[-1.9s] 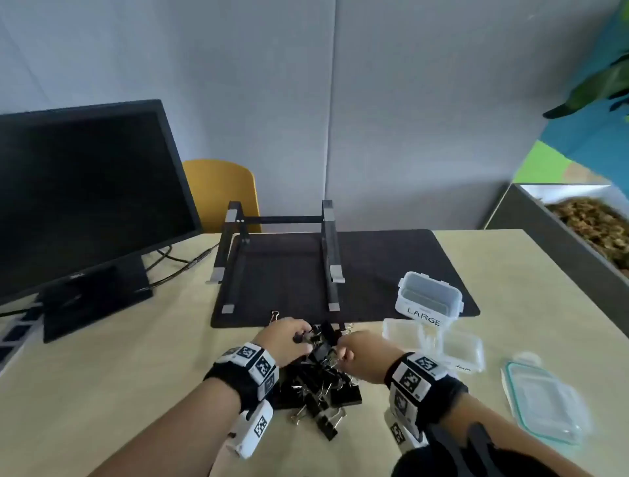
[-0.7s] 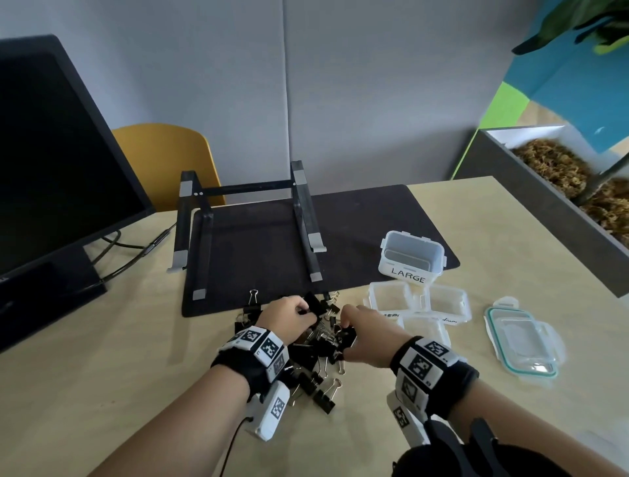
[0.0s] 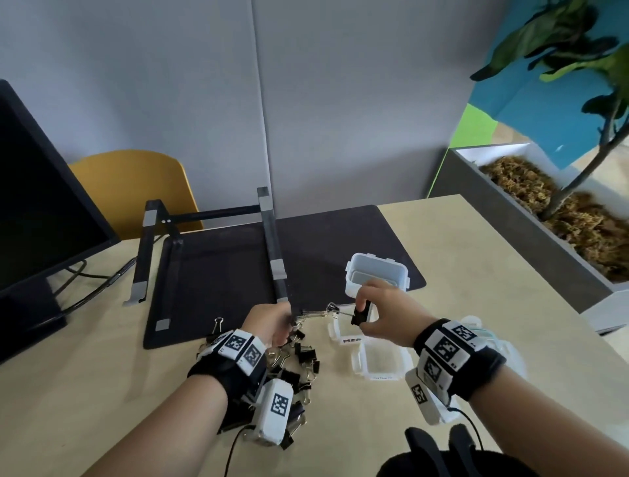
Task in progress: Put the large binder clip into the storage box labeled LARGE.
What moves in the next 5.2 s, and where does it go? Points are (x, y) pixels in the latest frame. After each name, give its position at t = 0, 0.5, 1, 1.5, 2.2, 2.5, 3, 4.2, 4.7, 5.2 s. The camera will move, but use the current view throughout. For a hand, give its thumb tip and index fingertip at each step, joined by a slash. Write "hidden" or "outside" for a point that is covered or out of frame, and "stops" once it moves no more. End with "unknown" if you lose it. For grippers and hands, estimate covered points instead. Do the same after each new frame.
large black binder clip: (296, 319) (315, 302) (330, 282) (357, 254) (363, 275) (362, 276) (357, 277) stops
large black binder clip: (360, 314) (394, 278) (396, 275) (389, 286) stops
large black binder clip: hidden hidden hidden hidden hidden hidden hidden (244, 360) (247, 337) (270, 323)
large black binder clip: hidden hidden hidden hidden hidden hidden hidden (278, 332) (284, 329) (320, 308)
left hand: (290, 315)/(290, 322) (308, 300)/(314, 298) (329, 277)/(328, 270) (362, 260)/(361, 247) (362, 275)/(363, 270) (359, 276)/(359, 271) (313, 323)/(317, 319) (240, 365)/(254, 339) (234, 348)/(251, 325) (279, 339)/(276, 313)
right hand: (361, 324)/(360, 313) (396, 290)/(397, 278) (392, 282)/(393, 276) (399, 281)/(388, 271) (396, 282)/(385, 268) (395, 282)/(386, 269) (361, 310)/(357, 306) (286, 344)/(273, 312) (293, 336)/(281, 313) (316, 321)/(322, 297)

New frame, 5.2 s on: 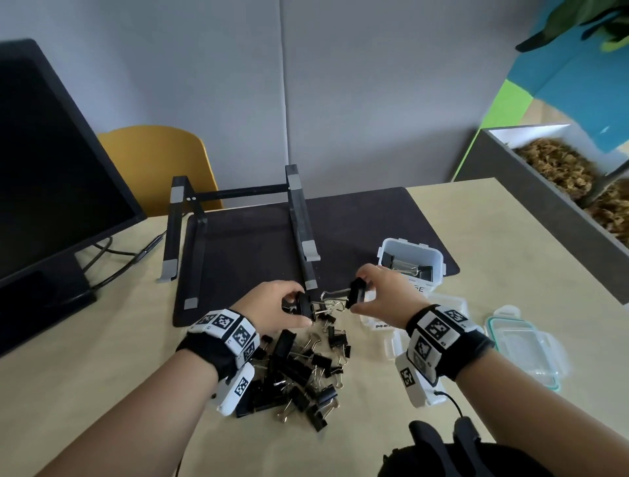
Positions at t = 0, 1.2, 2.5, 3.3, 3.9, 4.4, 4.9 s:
large black binder clip: (303, 306) (390, 248) (388, 260) stops
large black binder clip: (356, 292) (430, 269) hidden (426, 270) stops
large black binder clip: hidden hidden hidden (282, 344) (283, 339) (282, 324) (292, 308)
large black binder clip: hidden hidden hidden hidden (295, 364) (300, 362) (321, 357)
left hand: (313, 323)/(308, 295) (399, 259)/(393, 241) (378, 280)/(381, 267) (275, 359)/(283, 338) (277, 355)/(296, 324) (290, 341)/(286, 310) (301, 320)/(294, 297)
right hand: (350, 306)/(356, 281) (430, 276)/(423, 265) (422, 274)/(416, 266) (327, 370)/(317, 356) (293, 372)/(304, 348) (309, 366)/(304, 347) (323, 351)/(311, 344)

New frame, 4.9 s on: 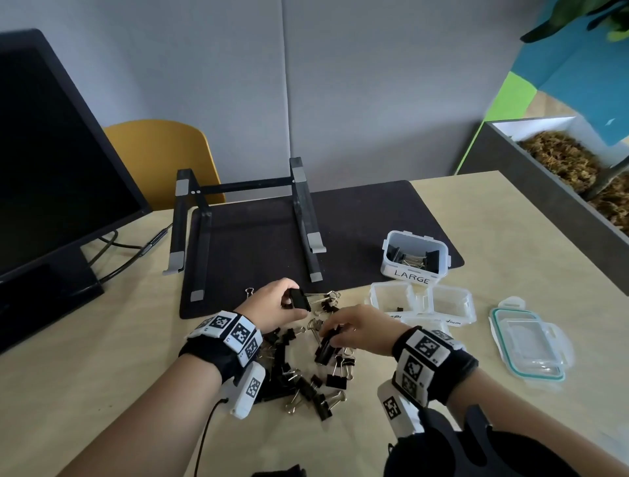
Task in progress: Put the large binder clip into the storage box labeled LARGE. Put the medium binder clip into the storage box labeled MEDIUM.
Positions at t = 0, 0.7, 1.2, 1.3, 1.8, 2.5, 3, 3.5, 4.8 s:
large black binder clip: (298, 299) (350, 270) (390, 246) (396, 247) stops
large black binder clip: (327, 347) (435, 260) (437, 254) (436, 254) stops
left hand: (307, 311)/(300, 289) (359, 278)/(346, 257) (399, 255)/(389, 232) (401, 257)/(394, 233) (393, 253)/(400, 242) (390, 259)/(389, 240) (391, 316)/(387, 278) (391, 317)/(387, 279) (371, 313)/(367, 289)
right hand: (330, 341)/(318, 335) (447, 256)/(436, 252) (450, 244)/(436, 243) (448, 243)/(434, 243) (435, 254)/(426, 246) (425, 261)/(413, 264) (405, 299)/(395, 307) (406, 301)/(398, 304) (425, 324)/(421, 326)

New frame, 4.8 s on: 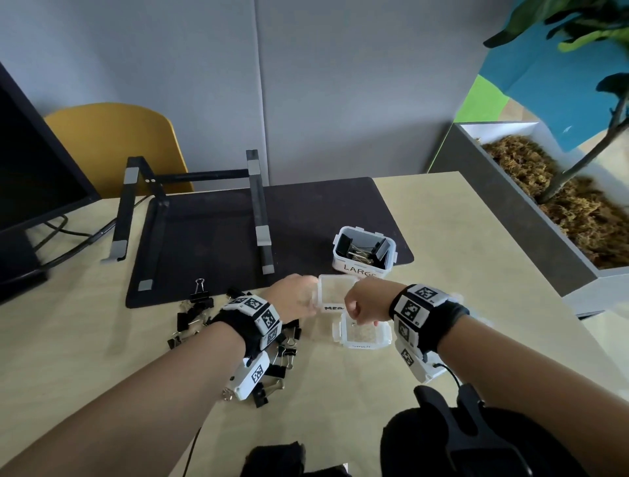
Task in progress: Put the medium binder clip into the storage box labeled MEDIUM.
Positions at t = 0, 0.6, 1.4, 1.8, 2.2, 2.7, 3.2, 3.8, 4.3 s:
large black binder clip: hidden hidden (189, 362) (192, 359) (195, 353) (200, 345) (200, 322) (273, 287) (307, 267)
large black binder clip: hidden hidden (224, 364) (233, 347) (231, 347) (240, 336) (256, 319) (343, 265) (377, 245)
left hand: (314, 306)/(314, 282) (229, 337)/(243, 320) (200, 385)/(205, 344) (197, 381)/(207, 331) (199, 375)/(206, 332) (203, 361)/(203, 327) (210, 329)/(211, 314) (281, 296)/(282, 278) (316, 275)/(317, 258)
right hand: (362, 317)/(359, 319) (304, 340)/(296, 342) (227, 377)/(228, 349) (226, 360)/(233, 329) (220, 362)/(242, 334) (230, 346)/(244, 312) (254, 329)/(258, 311) (340, 278)/(348, 264) (362, 246)/(378, 242)

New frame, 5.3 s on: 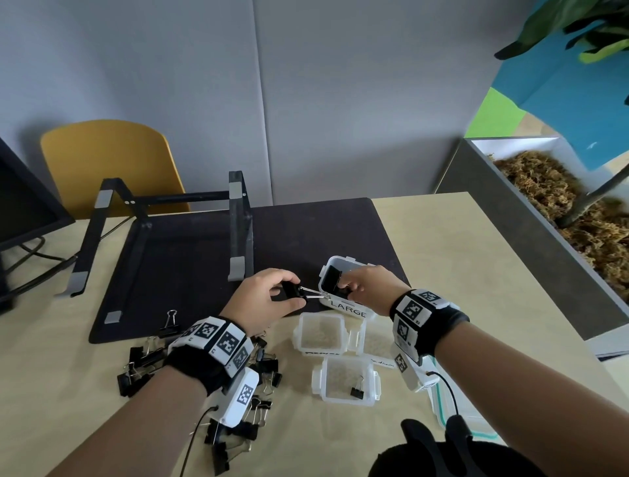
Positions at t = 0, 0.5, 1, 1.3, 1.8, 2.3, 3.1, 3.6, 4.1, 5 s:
large black binder clip: (292, 290) (305, 278) (336, 267) (335, 275) stops
large black binder clip: (344, 289) (363, 289) (377, 283) (377, 284) (379, 280) (373, 286) stops
medium black binder clip: hidden hidden hidden hidden hidden hidden hidden (166, 350) (149, 364) (177, 359)
left hand: (302, 300)/(303, 281) (314, 288)/(315, 269) (339, 276)/(345, 262) (335, 284)/(344, 265) (347, 284)/(350, 261) (347, 288)/(349, 256) (297, 313)/(299, 295) (164, 358)/(174, 340) (153, 382)/(160, 352) (186, 361)/(187, 356)
right hand: (356, 293)/(340, 293) (366, 281)/(355, 282) (373, 287)/(369, 272) (367, 290)/(365, 275) (369, 290)/(375, 267) (374, 285)/(368, 274) (347, 306)/(341, 294) (261, 366)/(258, 360) (218, 374)/(218, 353) (225, 364)/(214, 357)

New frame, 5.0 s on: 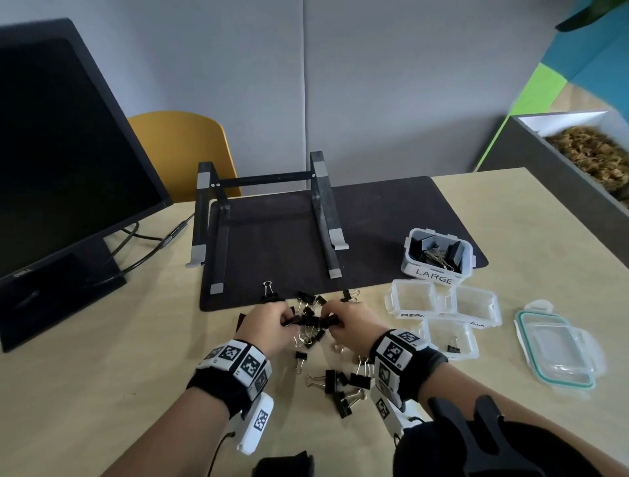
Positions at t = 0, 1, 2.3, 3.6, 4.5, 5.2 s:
medium black binder clip: (292, 321) (393, 278) (405, 295) hidden hidden hidden
medium black binder clip: (329, 322) (429, 299) (416, 302) hidden hidden hidden
medium black binder clip: hidden hidden (324, 329) (357, 315) (413, 274) (405, 280)
medium black binder clip: hidden hidden (369, 328) (417, 285) (427, 297) (425, 297)
left hand: (298, 322)/(296, 319) (397, 279)/(394, 279) (330, 335)/(337, 324) (355, 313)/(362, 310) (412, 275)/(408, 275) (407, 277)/(397, 281)
right hand: (335, 324)/(322, 319) (431, 285)/(433, 292) (374, 330)/(369, 318) (414, 287)/(408, 279) (433, 297)/(426, 290) (432, 299)/(424, 291)

